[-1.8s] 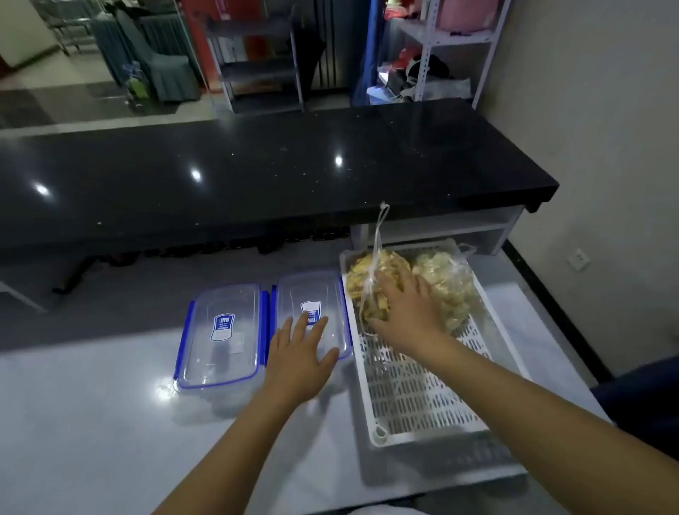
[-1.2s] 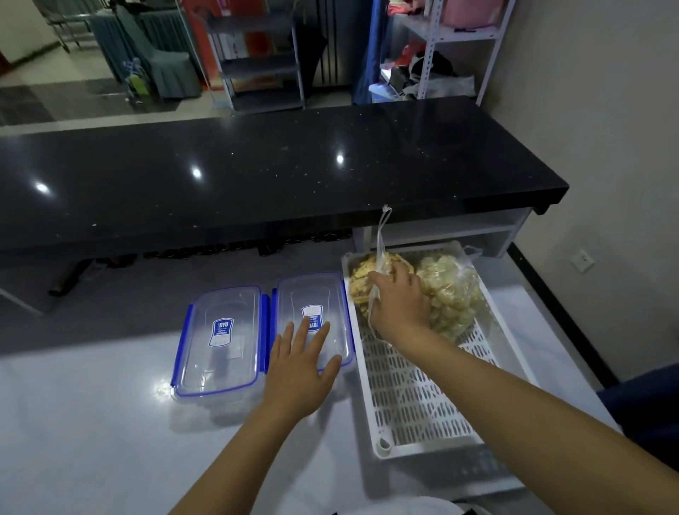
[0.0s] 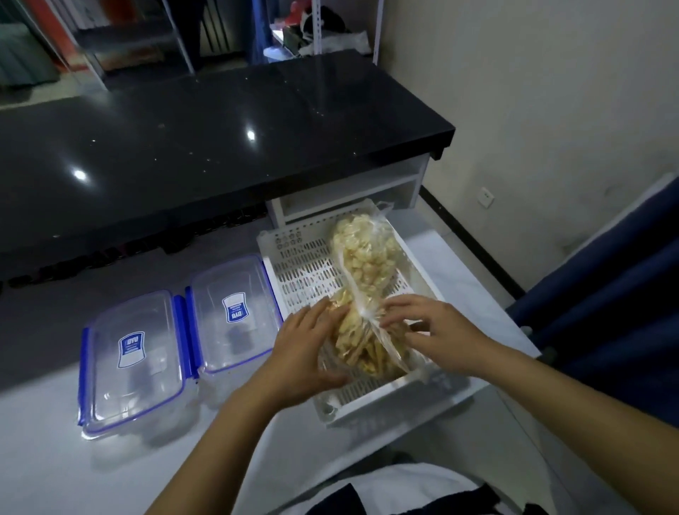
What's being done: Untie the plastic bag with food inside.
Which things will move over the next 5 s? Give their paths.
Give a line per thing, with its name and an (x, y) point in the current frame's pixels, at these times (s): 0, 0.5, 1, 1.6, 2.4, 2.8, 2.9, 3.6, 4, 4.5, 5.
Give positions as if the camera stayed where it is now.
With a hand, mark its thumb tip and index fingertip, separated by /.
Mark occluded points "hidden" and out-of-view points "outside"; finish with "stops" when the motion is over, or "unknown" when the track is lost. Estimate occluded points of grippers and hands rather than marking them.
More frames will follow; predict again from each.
plastic bag of yellow food strips: (366, 342) (379, 342) (378, 331) (382, 332) (376, 340) (373, 322) (371, 326) (373, 324) (366, 320) (371, 325) (387, 349)
left hand: (352, 373)/(346, 302) (361, 318)/(360, 300) (357, 301)/(359, 301) (344, 321)/(347, 319) (365, 311)/(364, 301) (327, 313)/(332, 308) (317, 320)/(321, 315) (357, 308)/(358, 293) (353, 265)/(349, 264) (311, 246)/(321, 253) (313, 249)/(338, 238)
right hand: (396, 330)/(380, 327) (377, 305)/(370, 292) (378, 296)/(372, 291) (382, 283)/(378, 276) (371, 318)/(367, 314) (381, 290)/(381, 291) (385, 294)/(386, 297) (381, 326)/(376, 304) (392, 292)/(390, 286) (425, 274)/(429, 277) (480, 254)/(487, 279)

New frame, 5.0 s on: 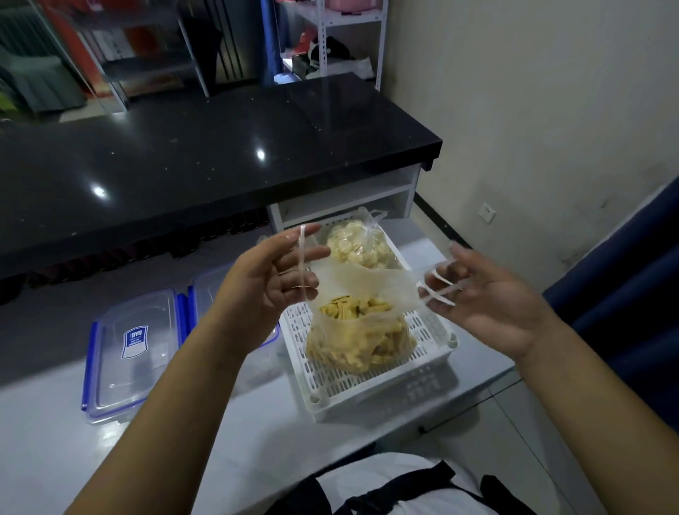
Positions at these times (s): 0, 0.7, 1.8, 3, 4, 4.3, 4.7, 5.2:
plastic bag of yellow food strips: (360, 327) (370, 333) (358, 338) (373, 332) stops
plastic bag of pale food chunks: (359, 243) (359, 243) (359, 243) (354, 262) (350, 263) (348, 261) stops
left hand: (297, 239)/(321, 232) (290, 314)/(323, 303) (244, 270)/(268, 258) (347, 243)/(346, 235) (331, 247)/(332, 247) (308, 263)/(307, 261) (331, 246)/(324, 230) (326, 240)/(326, 239)
right hand: (449, 246)/(456, 269) (471, 251)/(422, 257) (483, 225)/(462, 230) (371, 264)/(357, 231) (350, 236)/(355, 237) (373, 229)/(375, 228) (352, 254)/(341, 241) (349, 236)/(349, 239)

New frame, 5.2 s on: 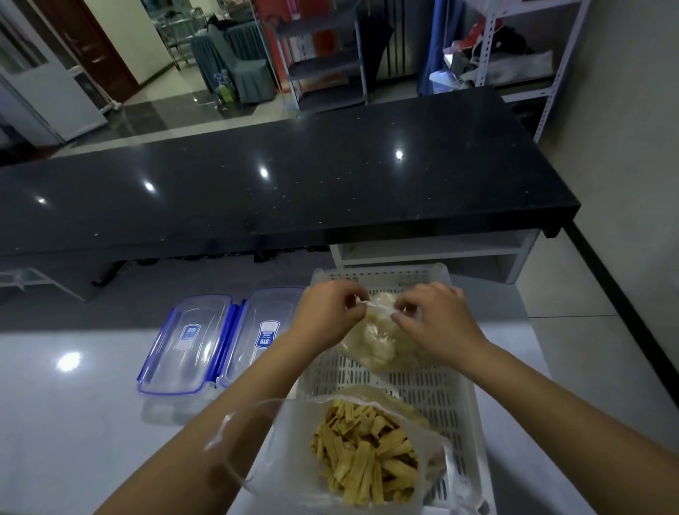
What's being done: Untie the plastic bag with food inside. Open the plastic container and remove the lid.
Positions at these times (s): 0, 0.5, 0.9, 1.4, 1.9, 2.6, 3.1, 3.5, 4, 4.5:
plastic bag of pale food chunks: (380, 334) (388, 342) (387, 339) (385, 336) (391, 338) (391, 299) (391, 306) stops
left hand: (365, 302)/(369, 299) (353, 316)/(356, 318) (345, 313)/(341, 313) (315, 290)/(321, 285) (298, 252)/(317, 209) (308, 200)/(328, 170) (316, 199)/(329, 186) (285, 267)/(274, 202) (191, 396)/(168, 348) (183, 407)/(173, 338)
right hand: (392, 307)/(393, 309) (421, 331)/(429, 329) (435, 315)/(437, 317) (480, 288)/(485, 287) (472, 227)/(451, 234) (522, 154)/(460, 170) (520, 155)/(463, 188) (414, 238)/(391, 200) (196, 377)/(206, 305) (202, 387)/(199, 322)

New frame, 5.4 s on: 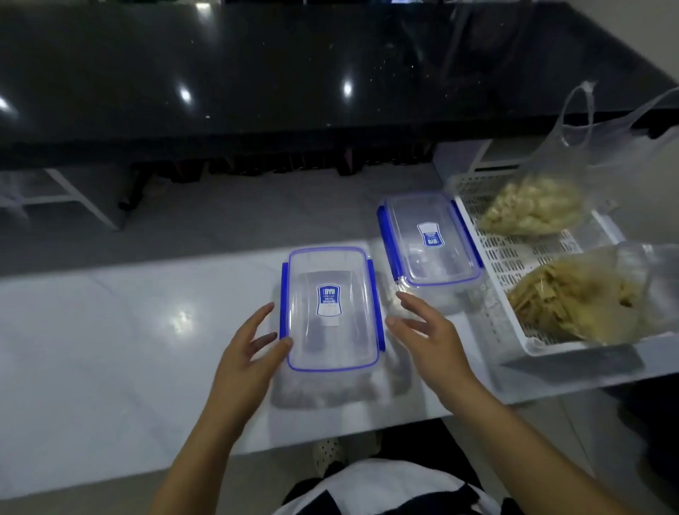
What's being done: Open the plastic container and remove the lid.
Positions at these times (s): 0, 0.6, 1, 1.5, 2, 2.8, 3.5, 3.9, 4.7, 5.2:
clear lid with blue rim: (330, 307) (334, 312) (328, 311) (324, 313) (311, 294) (292, 269) (291, 261) (177, 251) (46, 307) (48, 307)
clear container with blue latches: (331, 321) (334, 326) (329, 325) (295, 278) stops
left hand: (291, 336)/(276, 302) (285, 342)/(285, 320) (272, 343)/(275, 325) (317, 381)/(281, 308) (309, 357)/(276, 295) (292, 327)/(257, 268) (291, 320)/(260, 262) (165, 325)/(137, 258) (28, 366)/(12, 312) (77, 325)/(64, 268)
right hand: (384, 320)/(392, 290) (381, 335)/(379, 324) (382, 335)/(376, 324) (355, 383)/(364, 310) (330, 356)/(337, 291) (309, 324)/(315, 267) (307, 318)/(316, 262) (182, 322)/(188, 251) (29, 367)/(54, 306) (104, 336)/(117, 278)

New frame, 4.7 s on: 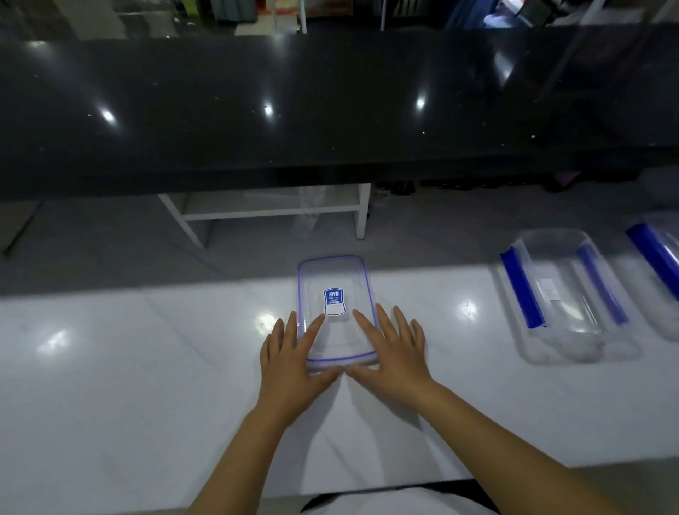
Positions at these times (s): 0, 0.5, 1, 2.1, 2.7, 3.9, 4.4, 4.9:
clear container with blue latches: (562, 290) (562, 290) (553, 290) (494, 293) (477, 294) stops
clear lid with blue rim: (666, 253) (666, 253) (666, 253) (636, 284) (633, 308) (648, 300) (667, 267) (558, 284)
clear container with blue latches: (660, 271) (660, 271) (660, 271) (622, 297) (617, 323) (636, 281) stops
left hand: (343, 362)/(315, 311) (441, 328)/(415, 274) (557, 319)/(522, 284) (528, 298)/(503, 261) (632, 329)/(611, 309) outside/(638, 293) outside/(650, 261) (594, 363)/(536, 284)
right hand: (342, 364)/(360, 308) (494, 341)/(513, 287) outside outside outside outside outside (606, 360)/(614, 285)

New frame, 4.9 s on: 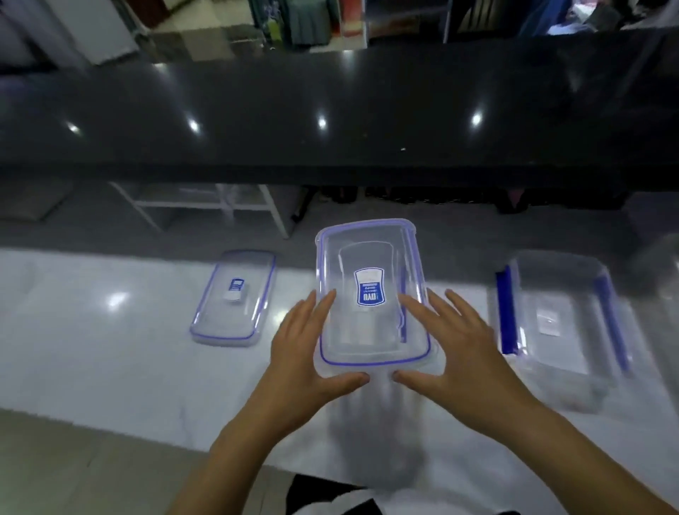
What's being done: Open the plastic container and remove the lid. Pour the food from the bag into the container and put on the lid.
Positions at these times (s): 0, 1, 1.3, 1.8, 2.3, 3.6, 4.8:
clear lid with blue rim: (371, 292) (228, 288) (230, 292) stops
left hand: (371, 374)/(332, 286) (212, 336)/(212, 283) (214, 341)/(214, 286) (262, 373)/(273, 301) (454, 505)/(468, 419) outside unknown
right hand: (387, 374)/(400, 297) (226, 335)/(251, 291) (231, 340)/(252, 295) (295, 390)/(331, 342) outside outside outside

